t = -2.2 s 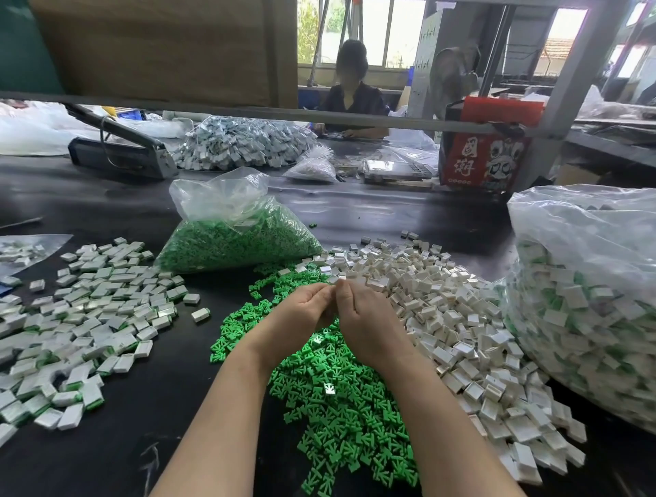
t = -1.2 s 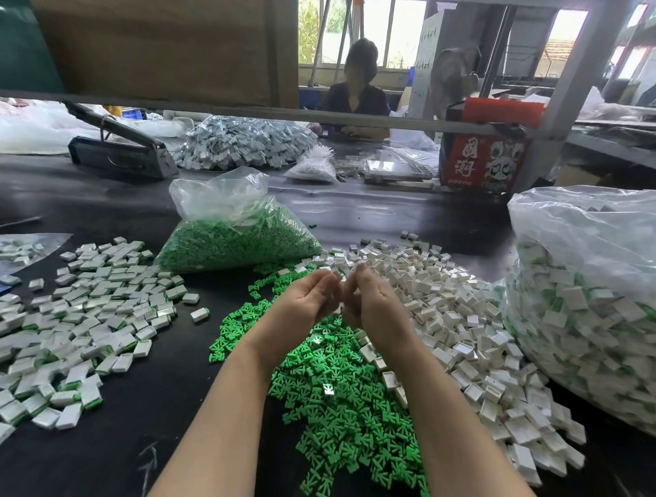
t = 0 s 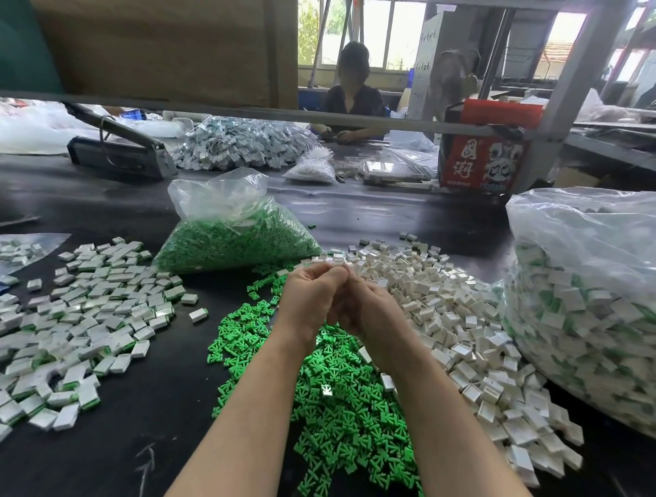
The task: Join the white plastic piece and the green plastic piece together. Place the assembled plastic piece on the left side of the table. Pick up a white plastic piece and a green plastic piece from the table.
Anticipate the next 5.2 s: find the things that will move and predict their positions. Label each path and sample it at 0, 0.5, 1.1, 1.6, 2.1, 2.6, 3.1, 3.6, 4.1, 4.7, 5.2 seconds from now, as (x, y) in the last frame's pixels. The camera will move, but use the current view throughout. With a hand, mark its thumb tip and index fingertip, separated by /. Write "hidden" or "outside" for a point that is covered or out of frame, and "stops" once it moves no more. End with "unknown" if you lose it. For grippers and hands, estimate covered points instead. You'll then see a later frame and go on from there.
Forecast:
left hand: (344, 273)/(349, 284) (348, 279)/(356, 285) (351, 278)/(361, 281) (353, 280)/(365, 281) (340, 282)/(353, 276) (241, 296)/(234, 295) (236, 290)/(232, 278) (316, 311)/(339, 302) (333, 297)/(320, 300) (343, 284)/(336, 271) (332, 271)/(331, 263)
right hand: (342, 265)/(328, 302) (345, 269)/(335, 302) (340, 271)/(334, 302) (338, 275)/(332, 308) (352, 266)/(322, 283) (366, 271)/(353, 297) (350, 300)/(350, 301) (326, 334)/(326, 317) (337, 315)/(336, 313) (353, 284)/(346, 269) (356, 270)/(358, 261)

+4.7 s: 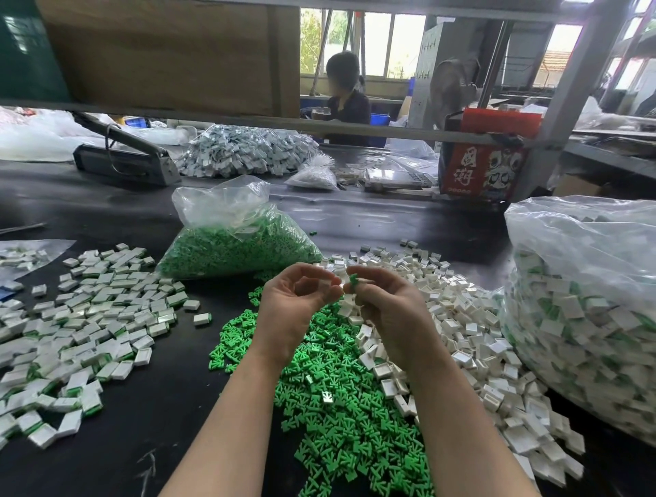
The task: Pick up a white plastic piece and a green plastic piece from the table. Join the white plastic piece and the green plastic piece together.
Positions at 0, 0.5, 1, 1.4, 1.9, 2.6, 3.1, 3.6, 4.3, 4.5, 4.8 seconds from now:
green plastic clip: (354, 280) (353, 274) (348, 276) (347, 275) (346, 283) hidden hidden (344, 299) hidden hidden hidden
left hand: (344, 291)/(337, 278) (333, 278)/(332, 270) (339, 281)/(340, 274) (341, 278)/(341, 274) (349, 292)/(349, 295) (349, 298)/(353, 305) (343, 294)/(353, 292) (336, 290)/(342, 318) (343, 295)/(356, 310) stops
right hand: (354, 291)/(347, 276) (356, 277)/(358, 268) (350, 278)/(352, 270) (350, 276)/(353, 268) (353, 280)/(350, 274) (349, 285)/(352, 297) (349, 288)/(347, 310) (349, 292)/(351, 317) (349, 294)/(350, 317) (348, 294)/(344, 321) (346, 290)/(338, 321)

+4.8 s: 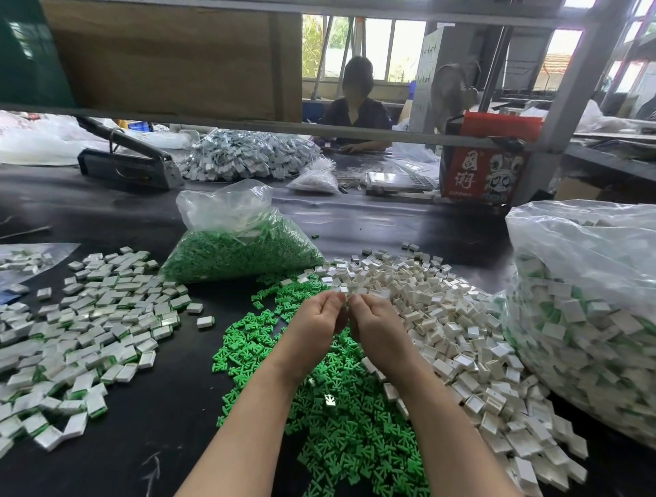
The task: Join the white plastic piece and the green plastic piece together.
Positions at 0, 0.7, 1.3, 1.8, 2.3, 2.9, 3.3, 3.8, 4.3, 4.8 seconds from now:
left hand: (343, 294)/(358, 309) (345, 296)/(361, 320) (343, 300)/(365, 313) (344, 301)/(365, 318) (343, 296)/(353, 320) (340, 300)/(341, 323) (336, 296)/(344, 318) (336, 301)/(357, 313) (335, 305)/(354, 316) (337, 307)/(357, 315)

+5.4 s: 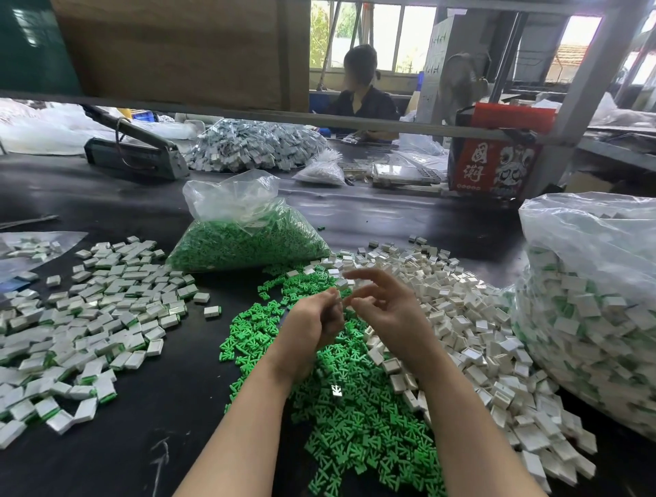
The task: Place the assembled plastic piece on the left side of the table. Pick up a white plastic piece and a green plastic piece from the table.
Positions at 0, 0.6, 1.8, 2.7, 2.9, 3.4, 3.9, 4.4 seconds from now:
left hand: (334, 290)/(338, 312) (330, 289)/(338, 309) (338, 292)/(345, 312) (346, 292)/(344, 319) (340, 292)/(341, 316) (340, 296)/(359, 309) (347, 299)/(367, 313) (348, 301)/(366, 315)
right hand: (351, 300)/(344, 280) (356, 288)/(352, 277) (344, 288)/(343, 302) (352, 297)/(357, 318) (349, 295)/(353, 317) (345, 289)/(338, 318) (357, 296)/(345, 323) (356, 298)/(348, 328)

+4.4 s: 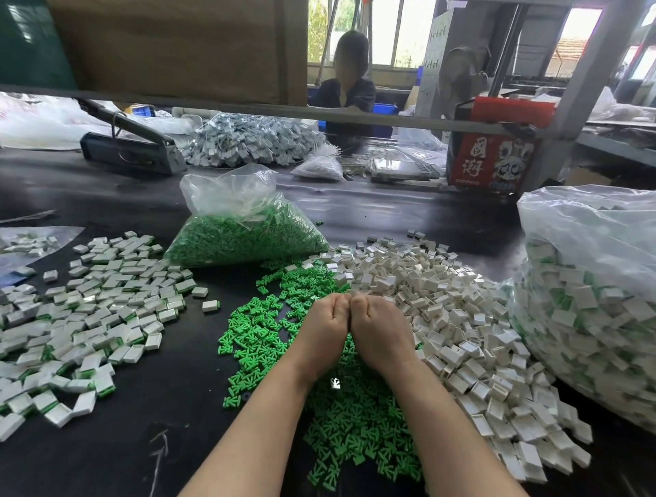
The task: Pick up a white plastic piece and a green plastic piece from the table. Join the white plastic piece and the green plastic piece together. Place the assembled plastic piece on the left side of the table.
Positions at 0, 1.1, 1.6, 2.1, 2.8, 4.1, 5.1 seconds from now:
left hand: (346, 295)/(365, 309) (343, 298)/(357, 315) (345, 291)/(362, 304) (334, 286)/(347, 303) (315, 276)/(331, 286) (357, 422)/(367, 417) (314, 295)/(315, 306)
right hand: (355, 291)/(346, 322) (348, 296)/(343, 307) (358, 284)/(351, 310) (344, 294)/(344, 319) (373, 281)/(365, 296) (356, 296)/(353, 293) (352, 310)/(361, 300)

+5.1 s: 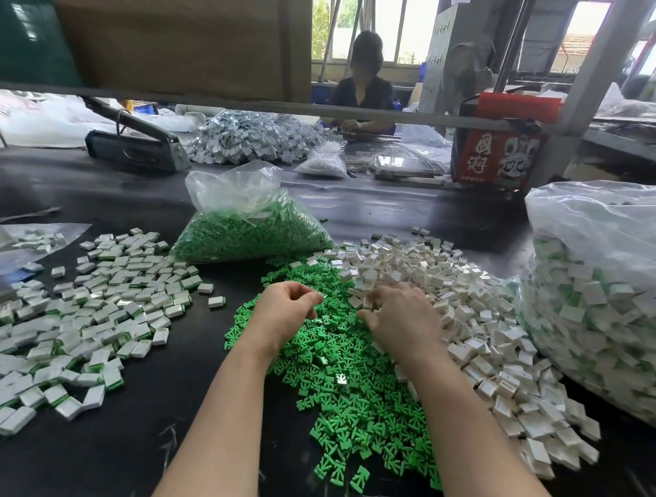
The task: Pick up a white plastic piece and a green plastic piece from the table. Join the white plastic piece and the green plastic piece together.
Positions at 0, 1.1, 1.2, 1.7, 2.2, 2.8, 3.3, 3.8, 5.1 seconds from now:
white plastic housing: hidden (318, 272) (320, 272) (330, 274) (345, 281) (345, 279) (345, 272) (335, 273) (345, 286)
left hand: (319, 291)/(320, 302) (319, 278)/(321, 267) (320, 277)/(323, 266) (333, 275)/(333, 268) (339, 277)/(341, 276) (351, 280)/(351, 281) (349, 273)/(349, 269) (338, 278)/(335, 264) (346, 288)/(349, 304)
right hand: (357, 306)/(366, 296) (351, 300)/(352, 305) (356, 290)/(354, 293) (359, 280)/(349, 266) (364, 268)/(361, 264) (354, 268)/(353, 267) (359, 267)/(355, 265) (353, 272)/(355, 268) (352, 282)/(354, 276)

